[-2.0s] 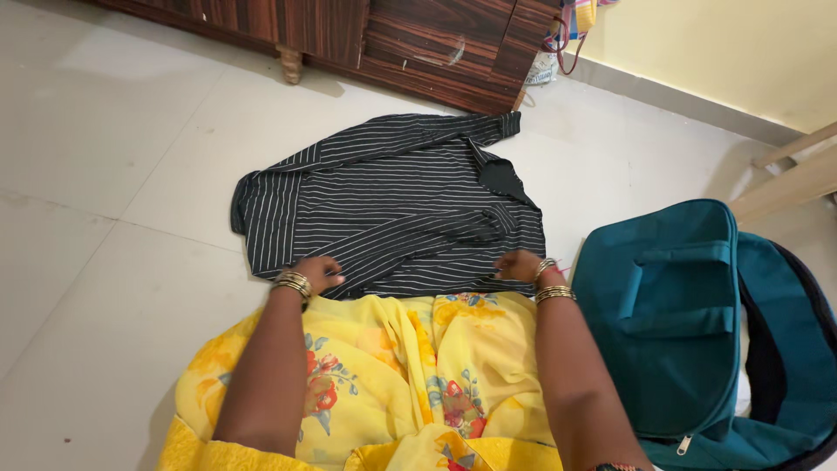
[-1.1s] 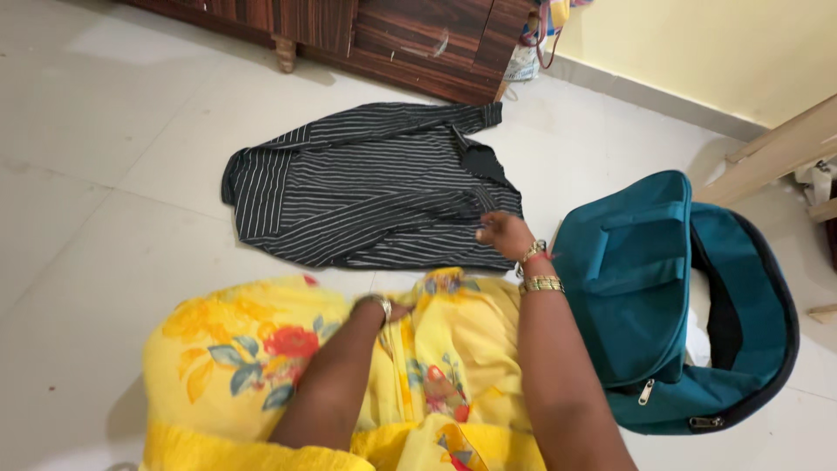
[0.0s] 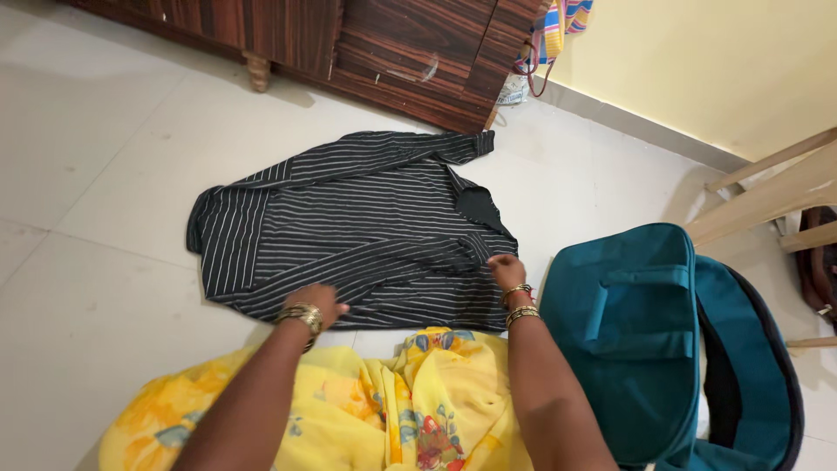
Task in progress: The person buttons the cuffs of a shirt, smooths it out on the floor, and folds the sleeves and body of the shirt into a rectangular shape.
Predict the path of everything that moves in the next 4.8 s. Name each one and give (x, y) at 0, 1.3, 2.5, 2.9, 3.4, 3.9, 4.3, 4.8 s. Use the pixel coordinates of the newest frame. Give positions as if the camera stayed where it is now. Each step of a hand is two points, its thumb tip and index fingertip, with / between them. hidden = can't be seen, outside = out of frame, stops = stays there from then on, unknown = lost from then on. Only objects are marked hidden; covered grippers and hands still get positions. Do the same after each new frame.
left hand: (349, 311)/(330, 313) (364, 286)/(352, 289) (361, 282)/(356, 268) (379, 287)/(373, 297) (364, 283)/(365, 292) (374, 288)/(366, 300) (375, 292)/(365, 293) (377, 299)/(371, 298)
right hand: (485, 258)/(486, 258) (495, 231)/(501, 231) (389, 278)/(387, 280) (379, 288)/(380, 280) (375, 295)/(372, 284) (381, 292)/(383, 286) (386, 292)/(390, 290) (384, 297)/(387, 295)

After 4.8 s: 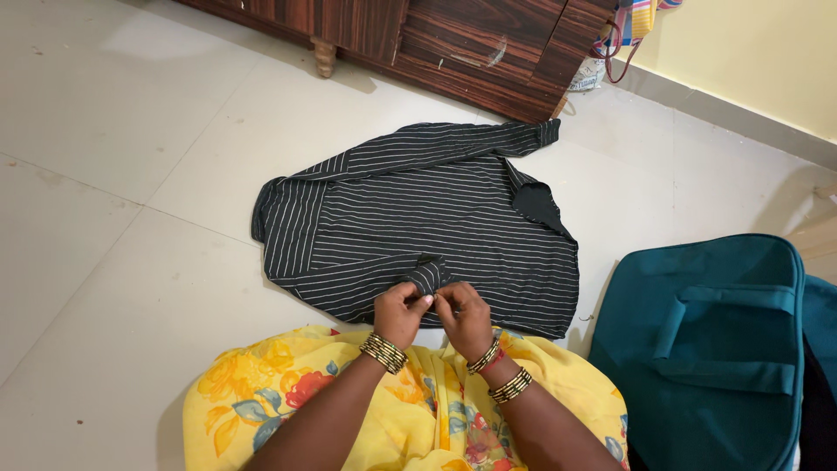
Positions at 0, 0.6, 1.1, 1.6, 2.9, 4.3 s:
left hand: (430, 298)/(423, 296) (436, 300)/(433, 284) (417, 292)/(429, 276) (436, 300)/(434, 280) (429, 294)/(429, 291) (435, 296)/(437, 288)
right hand: (437, 297)/(441, 295) (451, 284)/(448, 282) (485, 259)/(484, 256) (454, 282)/(450, 281) (440, 294)/(434, 290) (443, 292)/(443, 292)

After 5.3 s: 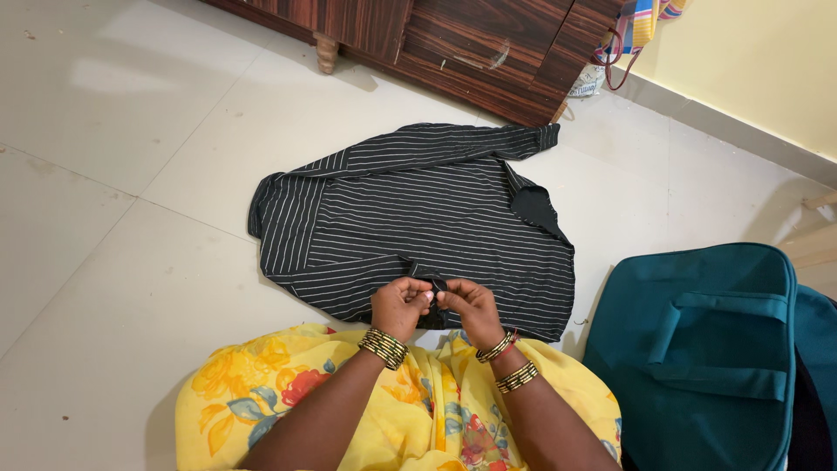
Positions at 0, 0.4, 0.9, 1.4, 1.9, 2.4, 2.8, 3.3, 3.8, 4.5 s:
left hand: (429, 292)/(430, 288) (428, 296)/(425, 293) (431, 292)/(430, 295) (422, 289)/(417, 285) (421, 289)/(416, 283) (426, 288)/(421, 282) (419, 272)/(416, 267) (428, 279)/(428, 269) (423, 278)/(426, 287) (419, 283)/(426, 290)
right hand: (442, 295)/(437, 291) (447, 292)/(438, 294) (437, 299)/(438, 291) (428, 301)/(433, 290) (432, 299)/(433, 291) (438, 300)/(439, 280) (458, 279)/(458, 268) (463, 278)/(464, 265) (457, 288)/(459, 277) (455, 303)/(435, 288)

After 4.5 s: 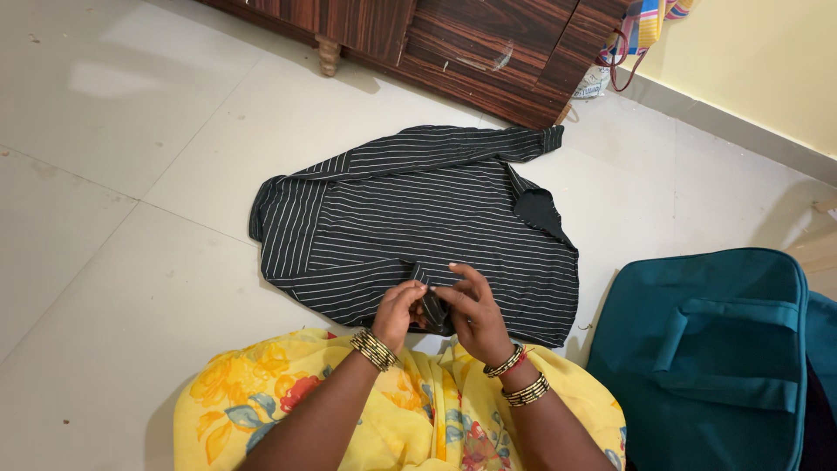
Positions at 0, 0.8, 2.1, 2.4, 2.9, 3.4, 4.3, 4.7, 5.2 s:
black pinstriped shirt: (416, 232) (416, 230) (418, 236) (417, 237) (421, 213) (421, 213) (421, 213) (417, 204) (423, 206)
left hand: (420, 288)/(427, 295) (402, 266)/(409, 280) (377, 312)/(356, 300) (363, 296)/(337, 269) (376, 282)/(337, 244) (379, 263)/(341, 238) (388, 294)/(390, 285) stops
right hand: (457, 308)/(436, 293) (511, 279)/(513, 275) (609, 266)/(615, 266) (511, 276)/(522, 269) (483, 279)/(516, 246) (456, 264)/(464, 258) (513, 291)/(520, 290) (555, 291)/(560, 298) (562, 286)/(568, 293)

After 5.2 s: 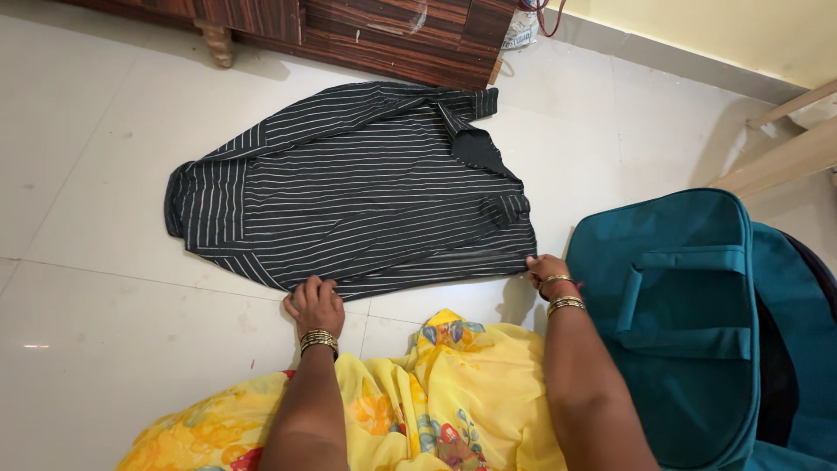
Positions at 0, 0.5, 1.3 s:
left hand: (334, 295)/(332, 285) (343, 294)/(336, 295) (343, 300)/(336, 301)
right hand: (520, 255)/(526, 261) (512, 279)/(519, 286) (416, 315)/(405, 281)

